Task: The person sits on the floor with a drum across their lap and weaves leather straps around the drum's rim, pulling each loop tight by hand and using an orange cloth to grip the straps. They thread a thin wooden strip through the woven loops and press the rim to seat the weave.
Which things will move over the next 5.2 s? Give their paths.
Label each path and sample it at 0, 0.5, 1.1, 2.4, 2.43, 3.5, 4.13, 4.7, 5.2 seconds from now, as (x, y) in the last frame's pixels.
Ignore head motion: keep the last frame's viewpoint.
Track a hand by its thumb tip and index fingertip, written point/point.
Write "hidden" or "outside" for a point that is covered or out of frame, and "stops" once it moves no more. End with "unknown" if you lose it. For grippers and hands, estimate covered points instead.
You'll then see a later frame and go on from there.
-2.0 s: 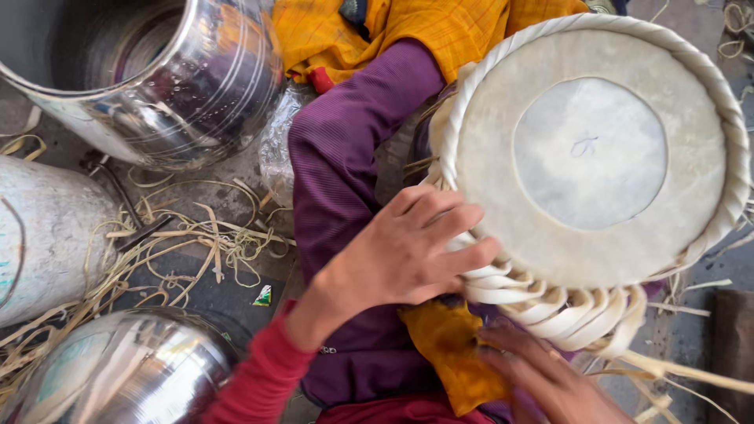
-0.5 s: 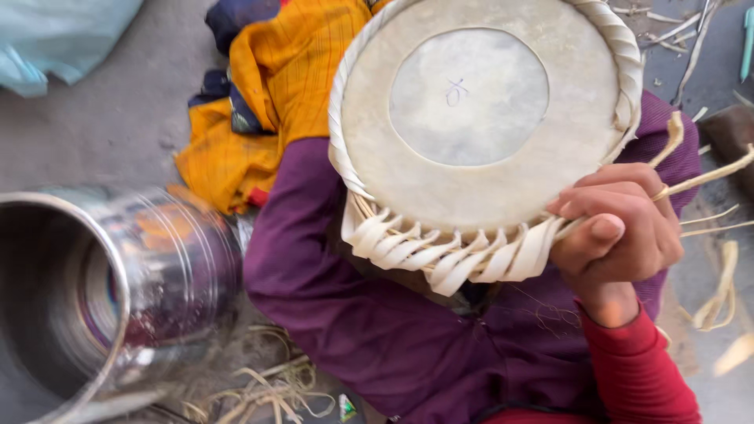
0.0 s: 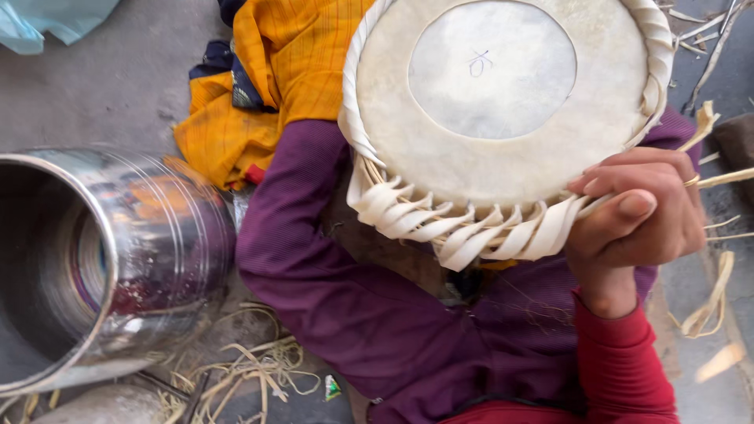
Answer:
tabla drum with pale skin head: (495, 90) (512, 93) (549, 68) (564, 103) (572, 105) (580, 119) (632, 173) (624, 182) (609, 195)
small orange cloth with dark border: (485, 273) (485, 273) (485, 273) (485, 273) (485, 273) (485, 273) (485, 273) (501, 254) (573, 401)
white leather straps: (465, 233) (469, 222) (519, 203) (655, 249) (661, 253) (602, 288) (687, 190) (664, 178) (719, 302)
thin tan strips: (707, 180) (745, 189) (609, 192) outside outside outside outside outside outside
right hand: (633, 180)/(592, 188) (689, 168)/(638, 149) (696, 138)/(681, 137) outside outside outside/(675, 238) (725, 185)/outside (511, 278)/(514, 266) (641, 370)/(640, 348)

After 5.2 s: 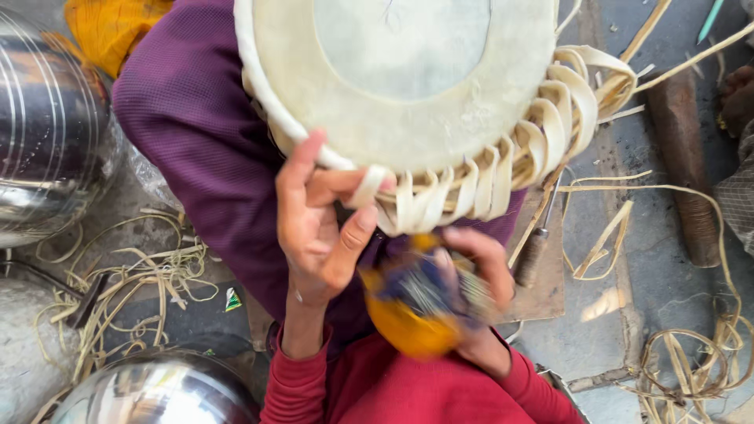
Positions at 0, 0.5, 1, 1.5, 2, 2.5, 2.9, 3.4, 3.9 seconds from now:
tabla drum with pale skin head: (403, 59) (397, 88) (401, 100) (402, 106) (400, 98) (406, 93) (404, 107) (406, 120) (411, 109)
small orange cloth with dark border: (418, 300) (388, 288) (414, 290) (397, 300) (397, 285) (416, 283) (394, 285) (403, 296) (403, 295)
white leather straps: (495, 177) (495, 199) (494, 203) (488, 209) (488, 209) (495, 210) stops
thin tan strips: (630, 82) (591, 114) (600, 127) (599, 131) (594, 129) (584, 124) (581, 129) (595, 138) (610, 132)
left hand: (366, 211)/(311, 139) (404, 264)/(385, 213) (379, 224)/(355, 208) (356, 241)/(335, 223) (360, 241)/(329, 213) (343, 240)/(327, 233) (350, 212)/(331, 204) (349, 238)/(326, 232) (349, 225)/(348, 223)
right hand: (456, 260)/(461, 242) (409, 273)/(423, 254) (443, 267)/(466, 233) (426, 261)/(434, 230) (423, 268)/(431, 247) (424, 266)/(448, 257) (438, 262)/(453, 249) (442, 271)/(464, 267) (435, 264)/(447, 250)

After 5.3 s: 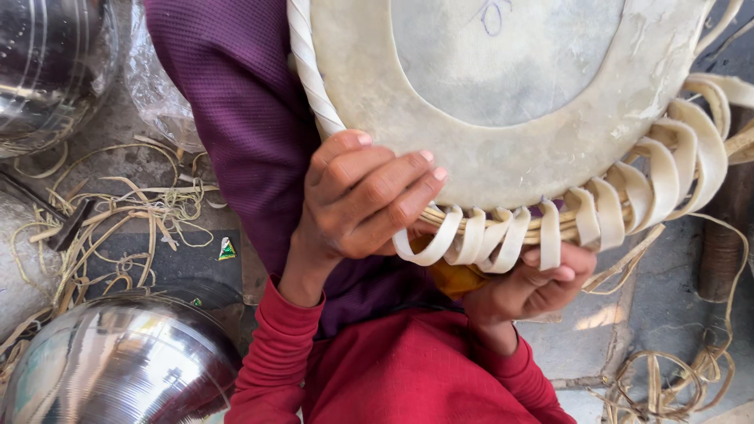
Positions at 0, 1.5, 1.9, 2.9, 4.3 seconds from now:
tabla drum with pale skin head: (501, 71) (517, 75) (525, 71) (506, 72) (475, 84)
small orange cloth with dark border: (454, 277) (494, 302) (579, 409) (496, 294) (469, 328)
white leather straps: (577, 218) (588, 226) (609, 217) (596, 227) (569, 235)
thin tan strips: (740, 147) outside outside outside (744, 173)
left hand: (428, 200)/(441, 172) (452, 214)/(454, 187) (470, 238)/(458, 187) (436, 223)/(425, 193) (414, 254)/(405, 251)
right hand: (566, 276)/(539, 257) (569, 270)/(544, 280) (663, 304)/(619, 320) (488, 285)/(517, 267) (533, 336)/(507, 296)

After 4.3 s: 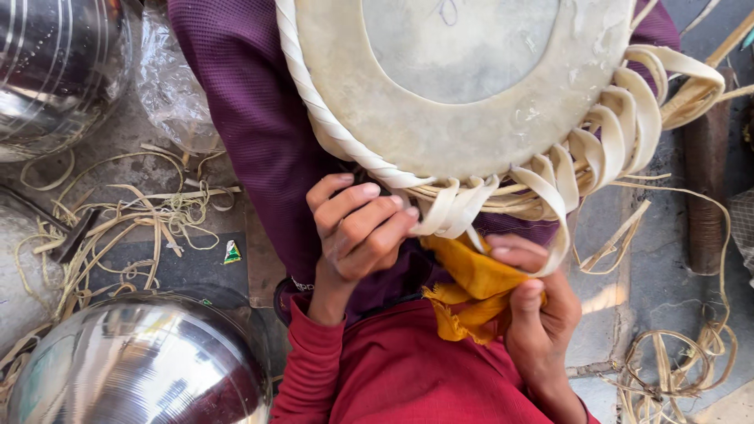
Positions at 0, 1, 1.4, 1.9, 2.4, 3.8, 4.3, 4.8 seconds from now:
tabla drum with pale skin head: (459, 57) (482, 22) (480, 34) (525, 78) (457, 24) (445, 38) (469, 30) (488, 67)
small orange cloth with dark border: (471, 289) (379, 197) (391, 230) (448, 304) (539, 270) (460, 256) (438, 257) (542, 330)
white leather straps: (554, 186) (558, 173) (560, 177) (596, 199) (545, 184) (538, 183) (544, 184) (565, 203)
thin tan strips: (689, 104) (684, 86) (706, 97) (753, 161) (707, 99) (680, 81) (676, 113) (693, 133)
left hand: (416, 217)/(407, 215) (453, 248)/(428, 224) (352, 95)/(390, 92) (391, 133)/(404, 143) (376, 183)/(369, 158) (443, 192)/(414, 168) (440, 190)/(414, 158) (450, 200)/(448, 188)
right hand: (531, 285)/(504, 257) (399, 237)/(405, 207) (461, 210)/(426, 241) (512, 213)/(499, 252) (585, 249)/(562, 229) (497, 241)/(484, 212) (517, 243)/(489, 215) (582, 231)/(564, 257)

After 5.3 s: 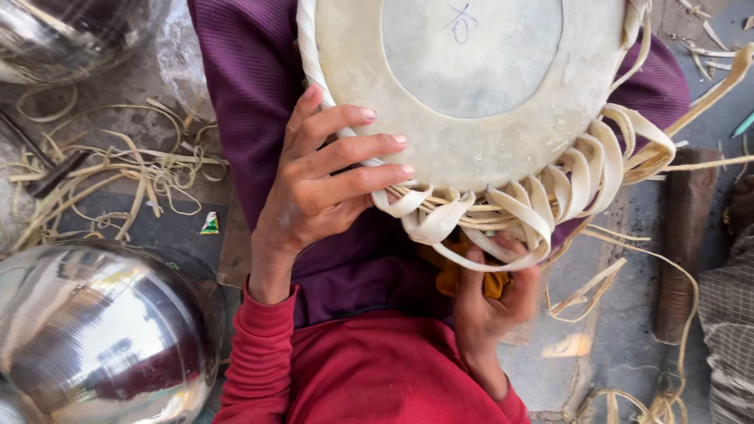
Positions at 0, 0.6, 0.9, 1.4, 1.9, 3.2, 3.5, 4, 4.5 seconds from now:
tabla drum with pale skin head: (469, 59) (473, 56) (485, 71) (459, 49) (466, 71) (453, 66) (440, 75) (442, 86) (444, 91)
small orange cloth with dark border: (462, 273) (440, 275) (476, 339) (502, 276) (480, 252) (593, 262) (544, 272) (499, 275) (535, 322)
white leather straps: (530, 210) (520, 210) (535, 229) (521, 207) (536, 212) (528, 207) (517, 212) (516, 215) (510, 218)
thin tan strips: (650, 163) (650, 163) (663, 179) (642, 163) (652, 162) (650, 149) (639, 156) stops
left hand: (383, 179)/(405, 171) (396, 184)/(389, 163) (412, 198)/(406, 178) (407, 203)/(388, 163) (442, 208)/(430, 186) (406, 224)/(416, 215) (397, 222)/(380, 208) (382, 239)/(374, 215) (396, 244)/(399, 225)
right hand: (480, 251)/(503, 240) (499, 248)/(482, 247) (558, 263)/(538, 292) (490, 272)/(512, 252) (540, 280)/(529, 264) (658, 262)/(630, 271) (537, 273)/(549, 258) (492, 278)/(513, 261) (512, 316)/(534, 313)

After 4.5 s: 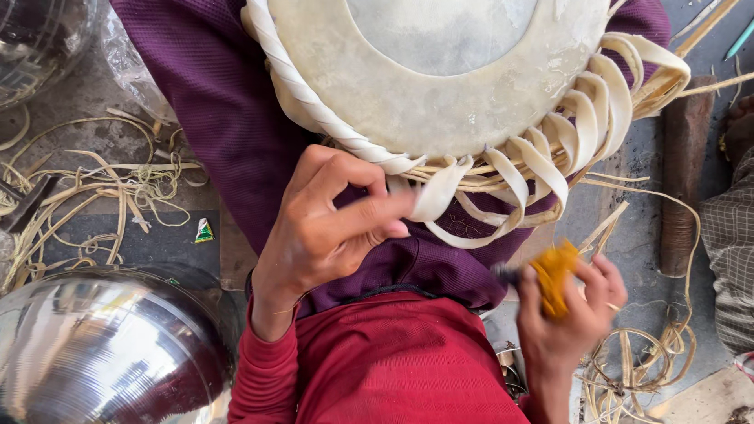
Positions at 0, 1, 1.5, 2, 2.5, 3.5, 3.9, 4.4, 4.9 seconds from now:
tabla drum with pale skin head: (436, 47) (442, 12) outside (448, 35) (397, 47) (410, 36) (416, 37) (414, 35) (418, 20)
small orange cloth with dark border: (551, 277) (413, 229) (439, 230) (478, 248) (537, 223) (466, 247) (538, 229) (548, 262) (597, 228)
white leather straps: (524, 177) (534, 166) (543, 153) (544, 168) (496, 168) (499, 173) (510, 177) (510, 164) (526, 150)
thin tan strips: (660, 94) (653, 77) (659, 82) (653, 116) (629, 92) (632, 86) (634, 97) (628, 86) (631, 80)
left hand: (405, 222)/(406, 202) (398, 254)/(395, 221) (313, 92)/(341, 77) (349, 105)/(357, 99) (373, 189)/(368, 194) (380, 150)/(372, 145) (385, 150)/(376, 148) (388, 168)/(371, 135) (417, 183)/(376, 145)
right hand: (528, 274)/(549, 268) (396, 238)/(410, 201) (452, 194)/(433, 216) (482, 211)/(455, 222) (514, 211)/(525, 199) (446, 224)/(465, 218) (530, 220)/(518, 228) (535, 259)/(550, 225) (611, 210)/(582, 201)

